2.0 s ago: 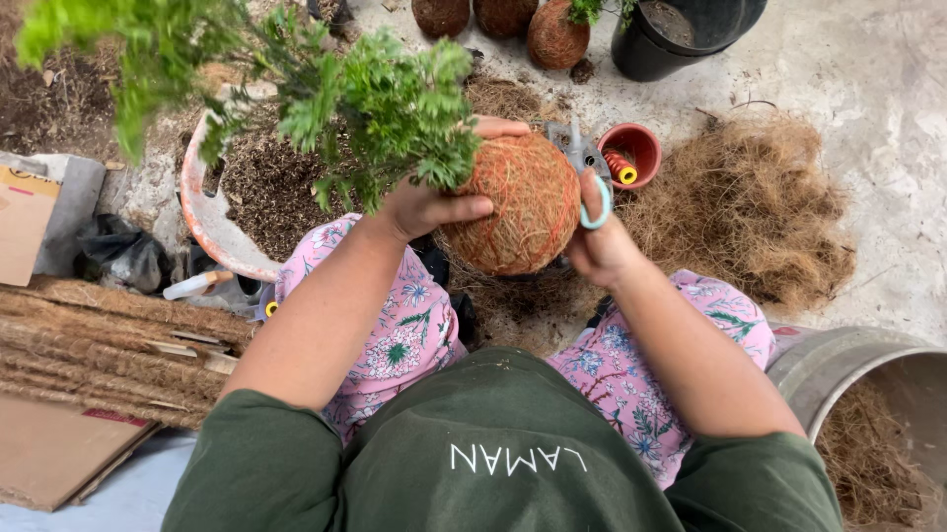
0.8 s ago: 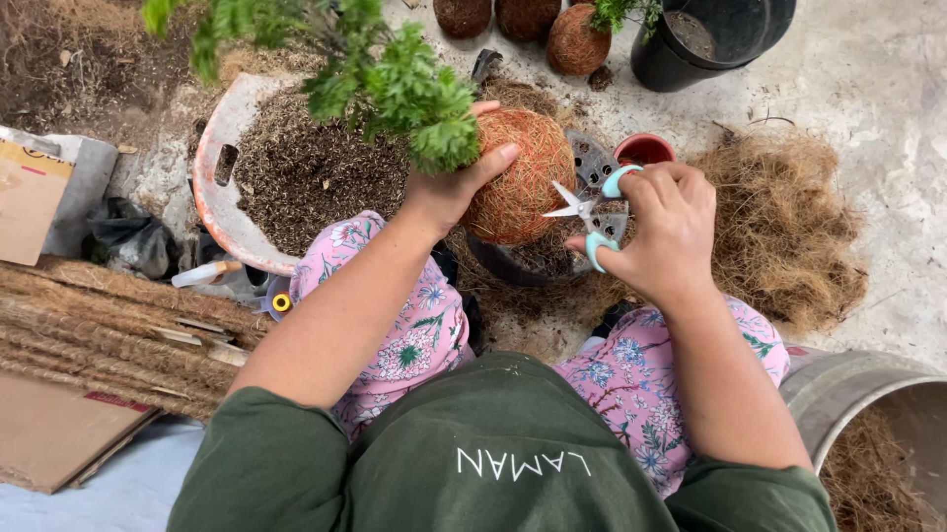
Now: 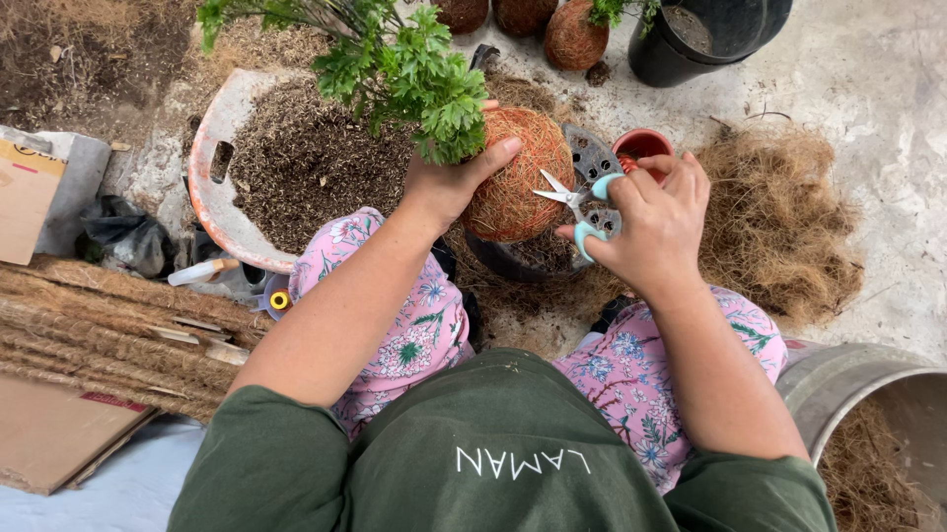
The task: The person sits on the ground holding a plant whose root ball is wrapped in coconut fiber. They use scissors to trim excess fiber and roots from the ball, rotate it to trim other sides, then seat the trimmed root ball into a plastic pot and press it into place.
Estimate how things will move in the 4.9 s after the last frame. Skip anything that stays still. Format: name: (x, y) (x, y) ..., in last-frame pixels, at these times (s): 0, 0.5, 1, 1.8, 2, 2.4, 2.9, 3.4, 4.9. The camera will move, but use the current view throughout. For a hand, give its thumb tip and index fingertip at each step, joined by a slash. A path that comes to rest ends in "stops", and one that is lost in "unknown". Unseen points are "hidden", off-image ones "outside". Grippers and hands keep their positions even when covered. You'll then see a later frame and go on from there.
leafy plant with coconut fiber root ball: (512, 174) (513, 177) (510, 193) (500, 217) (499, 220) (492, 219) (491, 227) (490, 224) (492, 219)
scissors with light blue handles: (580, 201) (617, 196) (591, 207) (586, 215) (581, 219) (592, 212) (577, 228) (594, 223) (590, 231)
left hand: (517, 150)/(496, 110) (493, 159)/(508, 106) (484, 180)/(515, 119) (467, 209)/(521, 145) (465, 213)/(524, 150) (450, 207)/(520, 147) (451, 212)/(522, 158) (451, 206)/(521, 152) (460, 203)/(519, 152)
right hand: (566, 230)/(616, 203) (586, 236)/(638, 175) (573, 243)/(617, 203) (565, 271)/(591, 198) (566, 267)/(593, 209) (574, 266)/(603, 198) (552, 267)/(591, 201) (571, 255)/(617, 209) (571, 246)/(613, 219)

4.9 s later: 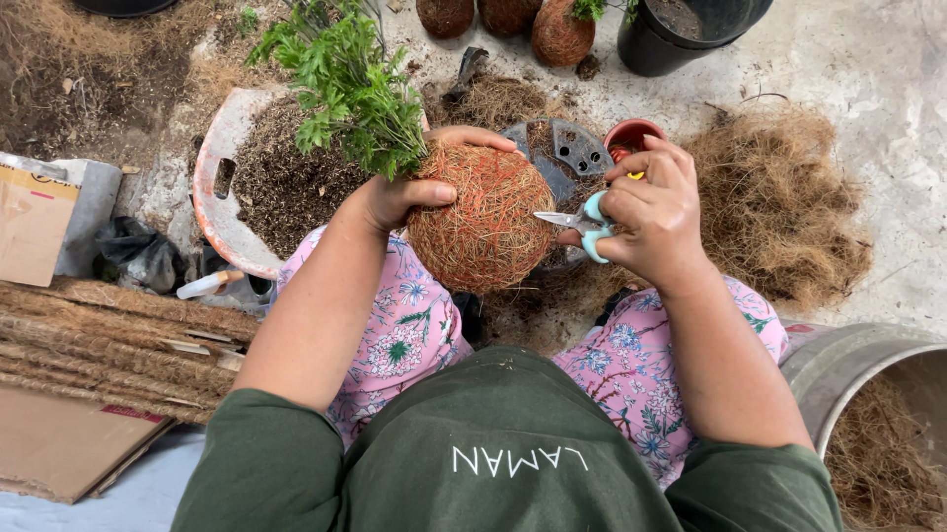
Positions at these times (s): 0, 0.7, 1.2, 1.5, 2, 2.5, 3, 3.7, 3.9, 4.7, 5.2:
leafy plant with coconut fiber root ball: (481, 216) (480, 209) (467, 184) (471, 186) (484, 181) (480, 174) (485, 172) (483, 164) stops
scissors with light blue handles: (583, 223) (585, 210) (582, 195) (566, 197) (573, 197) (578, 200) (581, 205) (567, 209) (576, 211) (578, 202) (571, 180)
left hand: (445, 202)/(505, 148) (439, 192)/(504, 133) (406, 159)/(481, 97) (409, 157)/(485, 99) (425, 135)/(498, 101) (416, 129)/(484, 97) (430, 126)/(489, 98) (423, 116)/(477, 98) stops
right hand: (565, 239)/(605, 210) (561, 219)/(610, 199) (545, 237)/(588, 164) (530, 237)/(571, 165) (547, 213)/(588, 189) (544, 217)/(602, 167) (558, 206)/(607, 198) (538, 229)/(593, 188) (552, 212)/(604, 205) (554, 206)/(605, 199) (536, 210)/(596, 156)

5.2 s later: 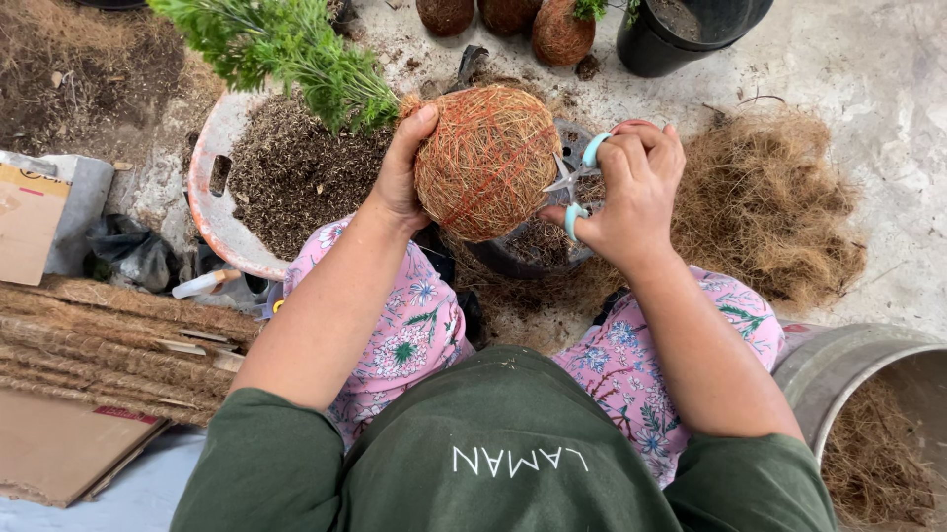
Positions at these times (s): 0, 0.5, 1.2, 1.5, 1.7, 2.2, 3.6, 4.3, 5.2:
scissors with light blue handles: (573, 180) (588, 194) (582, 192) (574, 186) (572, 191) (586, 195) (569, 187) (558, 189) (572, 181)
left hand: (427, 108)/(476, 99) (418, 111)/(468, 105) (427, 122)/(476, 109) (422, 118)/(472, 107) (429, 122)/(476, 112) (425, 120)/(474, 106) (411, 97)/(481, 100) stops
right hand: (537, 210)/(598, 157) (553, 201)/(609, 189) (553, 204)/(602, 194) (541, 221)/(596, 176) (541, 219)/(593, 174) (551, 207)/(606, 195) (540, 192)/(591, 183) (523, 210)/(579, 169) (556, 185)/(594, 171)

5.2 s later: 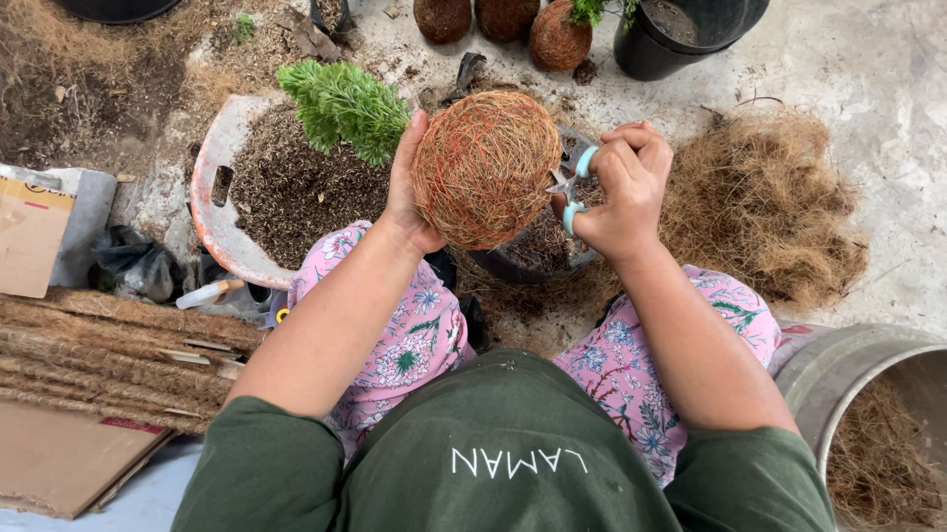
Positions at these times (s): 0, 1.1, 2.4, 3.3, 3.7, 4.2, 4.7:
leafy plant with coconut fiber root ball: (485, 168) (475, 153) (526, 178) (496, 158) (502, 168) (502, 161) (497, 170)
scissors with light blue handles: (571, 186) (555, 191) (601, 175) (574, 192) (569, 193) (575, 184) (573, 198)
left hand: (414, 113)/(485, 119) (395, 104)/(472, 102) (523, 171)/(485, 74) (436, 100)/(472, 103) (454, 111)/(477, 119) (455, 104)/(476, 112) (459, 113)/(470, 112)
right hand: (555, 190)/(593, 175) (536, 205)/(575, 188) (607, 174)/(564, 149) (545, 223)/(599, 164) (557, 214)/(603, 183) (564, 201)/(607, 170) (567, 199)/(606, 195)

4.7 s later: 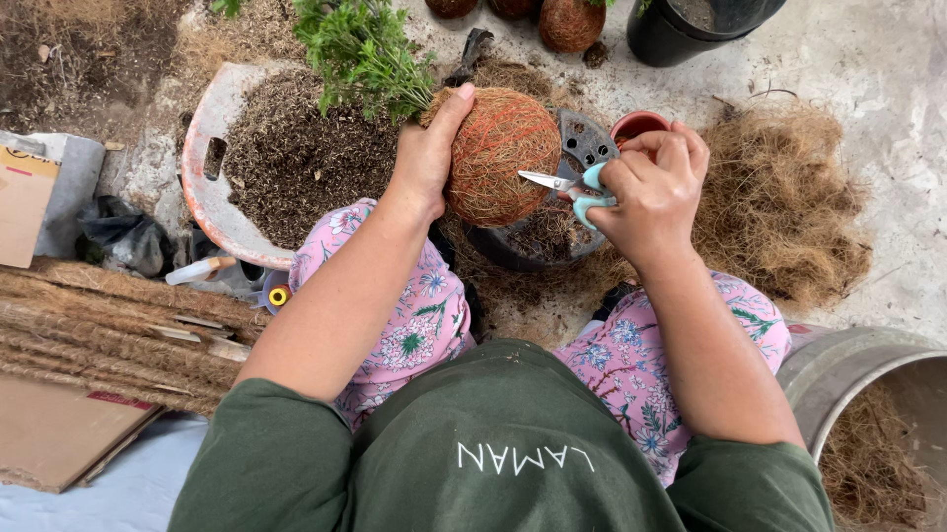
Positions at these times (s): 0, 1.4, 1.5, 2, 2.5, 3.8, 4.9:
scissors with light blue handles: (577, 188) (587, 183) (587, 183) (587, 188) (580, 198) (586, 185) (612, 182)
left hand: (464, 93)/(475, 93) (464, 98)/(482, 90) (465, 95)/(483, 88) (458, 92)/(483, 84) (459, 90)/(478, 83) (470, 95)/(477, 82) (452, 97)/(499, 79)
right hand: (571, 188)/(612, 185) (582, 191)/(628, 174) (594, 183)/(628, 176) (573, 195)/(623, 167) (577, 196)/(610, 192) (602, 187)/(623, 180) (567, 214)/(627, 168)

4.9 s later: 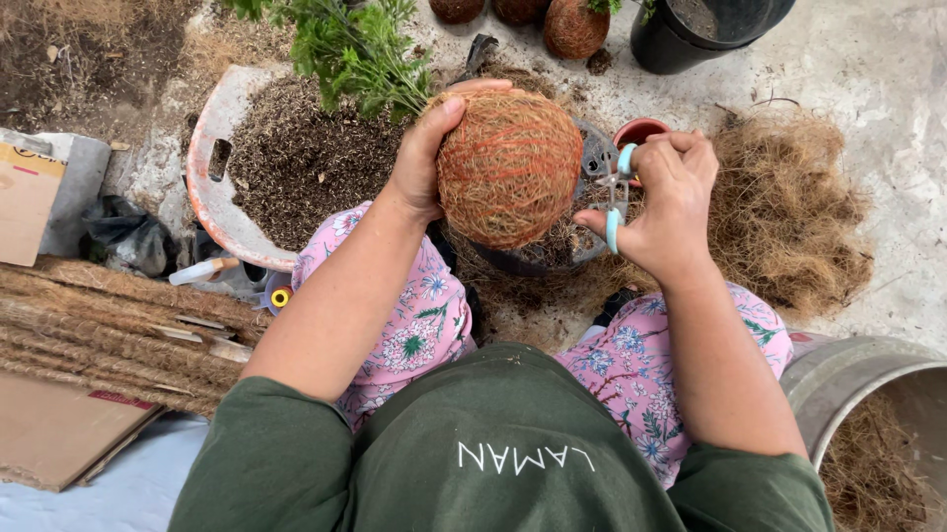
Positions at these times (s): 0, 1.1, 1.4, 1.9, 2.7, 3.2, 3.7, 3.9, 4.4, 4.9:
leafy plant with coconut fiber root ball: (507, 166) (495, 157) (495, 155) (490, 155) (487, 154) (489, 152) (484, 148) (487, 154) (486, 147) (483, 146)
scissors with light blue handles: (614, 188) (579, 193) (579, 183) (570, 198) (582, 179) (587, 185) (573, 181) (566, 183) (581, 191) (573, 202)
left hand: (456, 102)/(503, 84) (428, 87)/(494, 92) (424, 85)/(492, 91) (418, 86)/(487, 90) (412, 86)/(482, 89) (416, 83)/(486, 88) (404, 84)/(475, 84) (410, 86)/(479, 87) (408, 82)/(477, 81) (403, 83)/(474, 82)
right hand: (569, 219)/(629, 175) (539, 219)/(606, 165) (544, 210)/(601, 150) (555, 199)/(596, 195) (547, 193)/(597, 151) (554, 182)/(603, 184) (541, 207)/(592, 160) (544, 209)/(580, 167) (543, 196)/(583, 185) (536, 211)/(584, 199)

